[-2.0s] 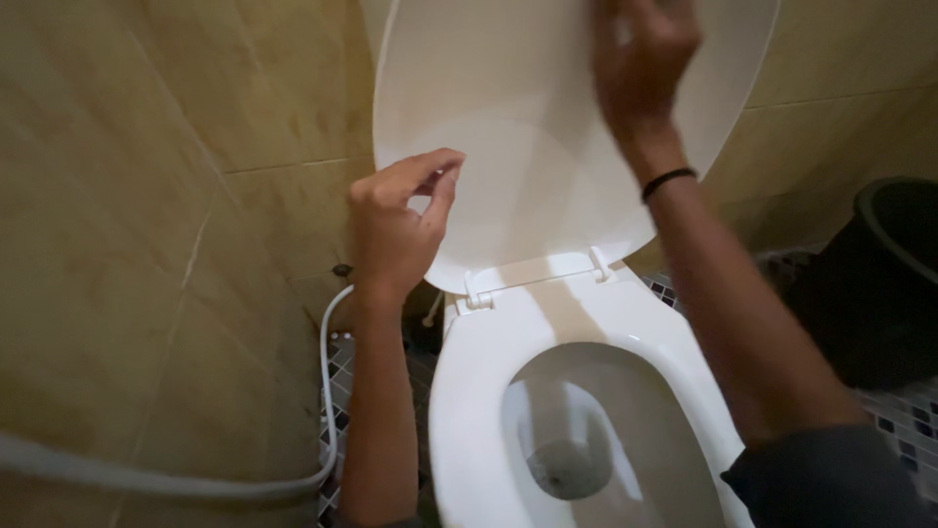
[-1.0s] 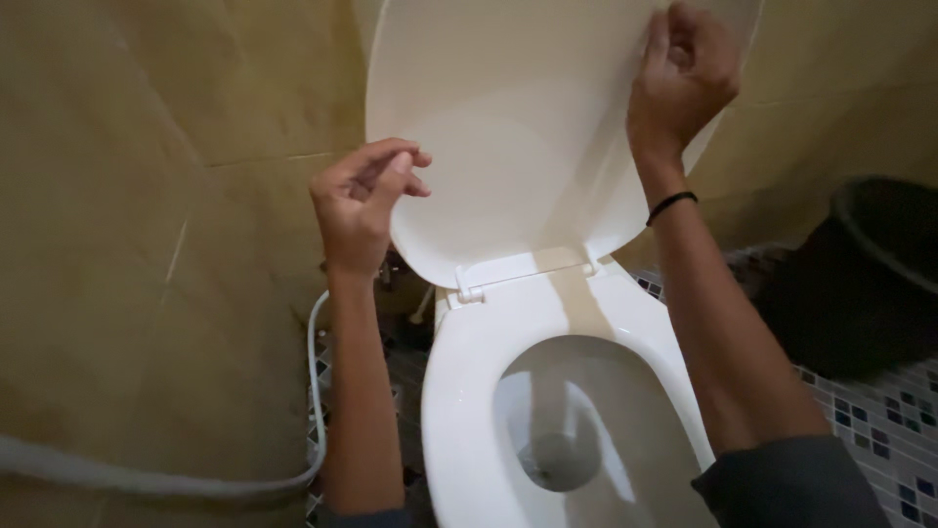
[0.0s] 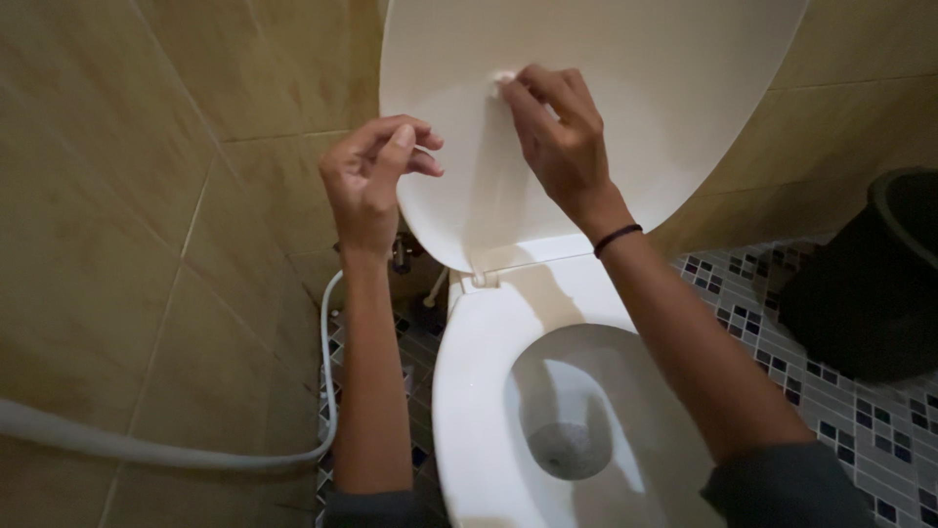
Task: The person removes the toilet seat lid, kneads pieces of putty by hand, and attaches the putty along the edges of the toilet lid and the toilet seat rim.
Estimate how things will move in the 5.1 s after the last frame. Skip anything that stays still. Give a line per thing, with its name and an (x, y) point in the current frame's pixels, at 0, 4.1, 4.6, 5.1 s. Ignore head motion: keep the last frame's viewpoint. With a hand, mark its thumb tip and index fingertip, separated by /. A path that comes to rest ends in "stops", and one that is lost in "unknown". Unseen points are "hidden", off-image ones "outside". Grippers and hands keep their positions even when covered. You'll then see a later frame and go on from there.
small white wad of putty: (501, 81) hidden (717, 51) (715, 70)

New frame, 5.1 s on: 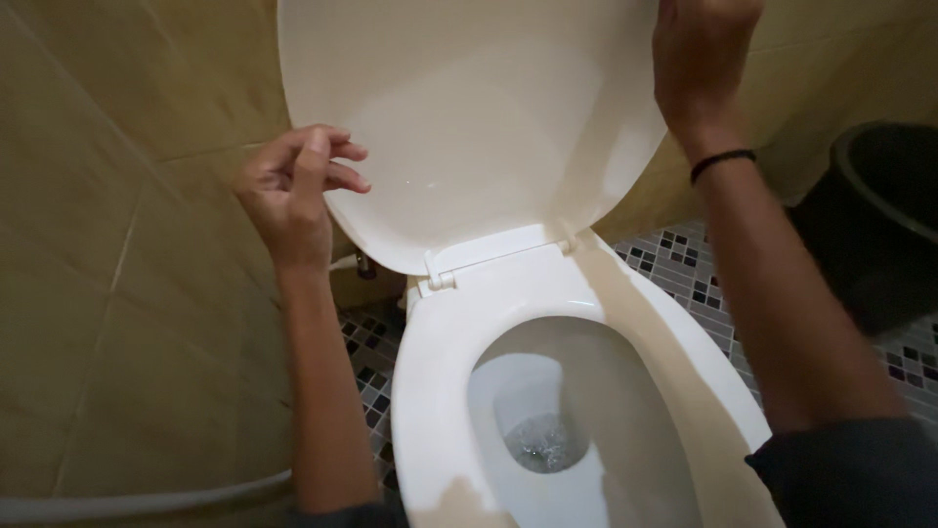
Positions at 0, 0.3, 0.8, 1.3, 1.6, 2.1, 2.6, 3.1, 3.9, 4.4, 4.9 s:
small white wad of putty: (651, 40) (652, 50) (675, 24) (622, 116) (633, 65) (616, 61) (605, 40) (557, 96) (552, 58) (534, 67) (520, 26)
left hand: (316, 133)/(341, 134) (323, 132)/(343, 133) (329, 129)/(351, 134) (327, 129)/(347, 132) (327, 125)/(347, 129) (353, 133)/(353, 130) (340, 128)/(353, 119) (311, 124)/(348, 116) (328, 121)/(352, 120) (330, 120)/(351, 117) (337, 122)/(353, 118)
right hand: outside/(671, 7) (656, 56)/(654, 66) (685, 32)/(676, 49) (622, 123)/(628, 134) (641, 71)/(640, 72) (625, 69)/(620, 68) (615, 44)/(612, 47) (565, 108)/(568, 105) (557, 71)/(556, 68) (544, 68)/(540, 76) (528, 40)/(517, 36)

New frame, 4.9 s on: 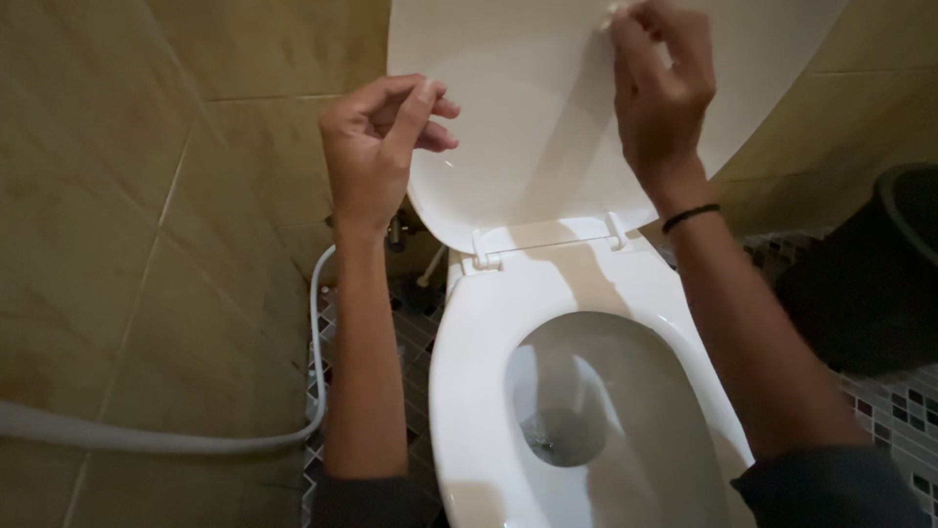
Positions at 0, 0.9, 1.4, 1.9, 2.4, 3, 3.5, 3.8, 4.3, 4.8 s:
small white wad of putty: (614, 13) (564, 14) (532, 101) (514, 25) (492, 107) (472, 119) (453, 37) (448, 39) (456, 142) (421, 52)
left hand: (425, 84)/(438, 84) (389, 88)/(425, 104) (357, 84)/(419, 100) (368, 87)/(421, 99) (358, 83)/(418, 97) (353, 82)/(412, 100) (335, 76)/(406, 97) (334, 77)/(405, 95) (325, 75)/(399, 109) (335, 79)/(386, 116)
right hand: (619, 29)/(610, 24) (579, 25)/(577, 30) (541, 111)/(537, 106) (532, 45)/(524, 35) (500, 117)/(497, 112) (483, 127)/(480, 123) (476, 57)/(467, 45) (470, 64)/(462, 49) (473, 154)/(466, 146) (444, 63)/(440, 55)

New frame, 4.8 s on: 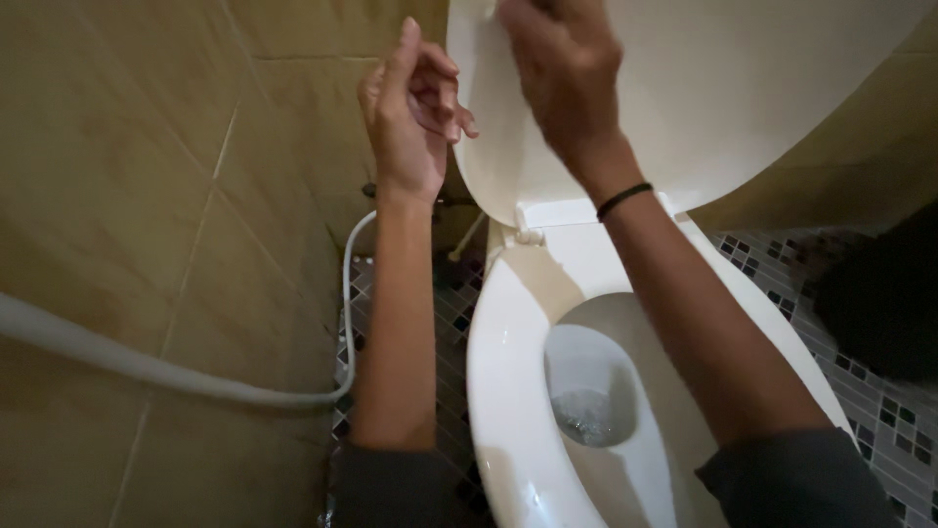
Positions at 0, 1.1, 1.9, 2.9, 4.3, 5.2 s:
small white wad of putty: (490, 7) (451, 23) (466, 56) (482, 8) (550, 29) hidden
left hand: (401, 31)/(448, 75) (378, 36)/(446, 64) (342, 44)/(449, 69) (345, 31)/(445, 65) (358, 39)/(448, 75) (340, 35)/(449, 70)
right hand: (512, 20)/(509, 11) (473, 46)/(472, 39) (471, 75)/(467, 60) (509, 35)/(490, 20) (557, 47)/(548, 41) outside

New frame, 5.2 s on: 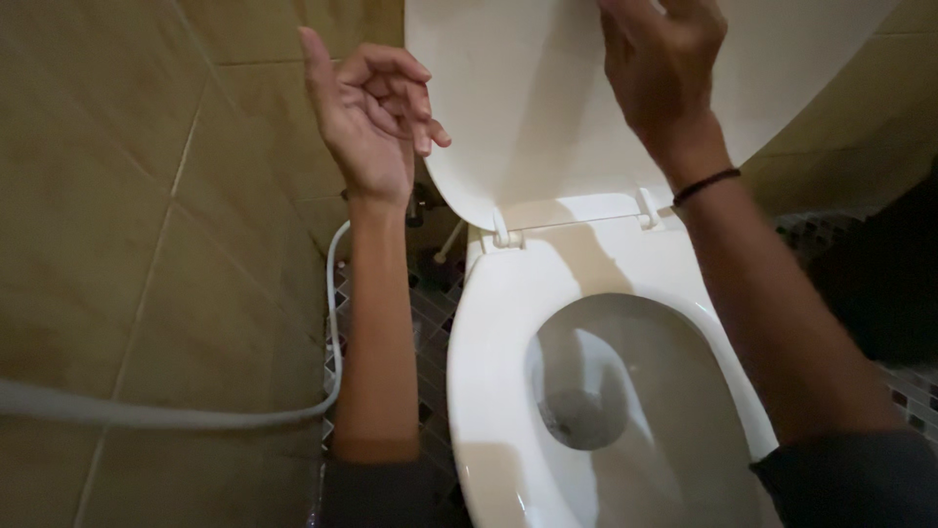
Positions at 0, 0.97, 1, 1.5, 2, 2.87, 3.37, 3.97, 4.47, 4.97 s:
small white wad of putty: hidden outside outside (617, 88) hidden hidden (666, 132) (682, 127) (694, 124) hidden
left hand: (301, 50)/(417, 79) (382, 39)/(418, 81) (385, 41)/(420, 82) (386, 43)/(420, 86) (387, 43)/(420, 85) (386, 44)/(418, 89) (389, 42)/(423, 85) (377, 48)/(417, 93) (371, 37)/(411, 86) (369, 39)/(409, 91)
right hand: outside outside outside (616, 95)/(616, 101) (704, 2)/outside (741, 26)/(741, 31) (672, 142)/(672, 137) (785, 48)/(781, 55) (699, 129)/(703, 129) (816, 44)/(811, 57)

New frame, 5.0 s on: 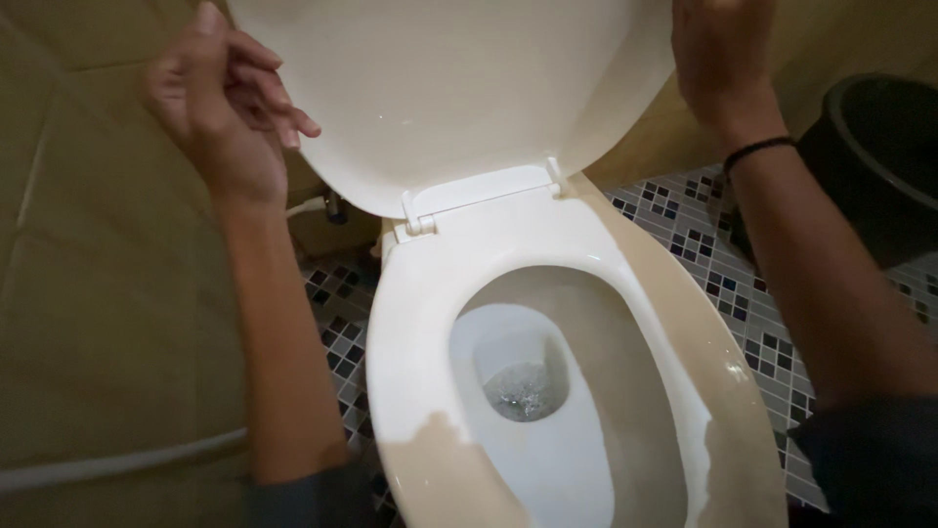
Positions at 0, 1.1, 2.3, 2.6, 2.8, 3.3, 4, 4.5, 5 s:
small white wad of putty: hidden (654, 38) (570, 141) (557, 153) (559, 149) (566, 153) (602, 110) (605, 114) (627, 171)
left hand: (200, 24)/(269, 78) (225, 23)/(277, 69) (220, 28)/(275, 70) (225, 28)/(277, 68) (219, 25)/(273, 66) (218, 21)/(272, 67) (200, 19)/(244, 72) (451, 32)/(459, 74) (625, 205)/(618, 158)
right hand: outside/(688, 5) (669, 48)/(669, 61) (576, 140)/(579, 141) (561, 163)/(565, 164) (561, 169)/(562, 162) (571, 166)/(565, 166) (613, 121)/(608, 123) (606, 124)/(608, 127) (643, 164)/(641, 144)

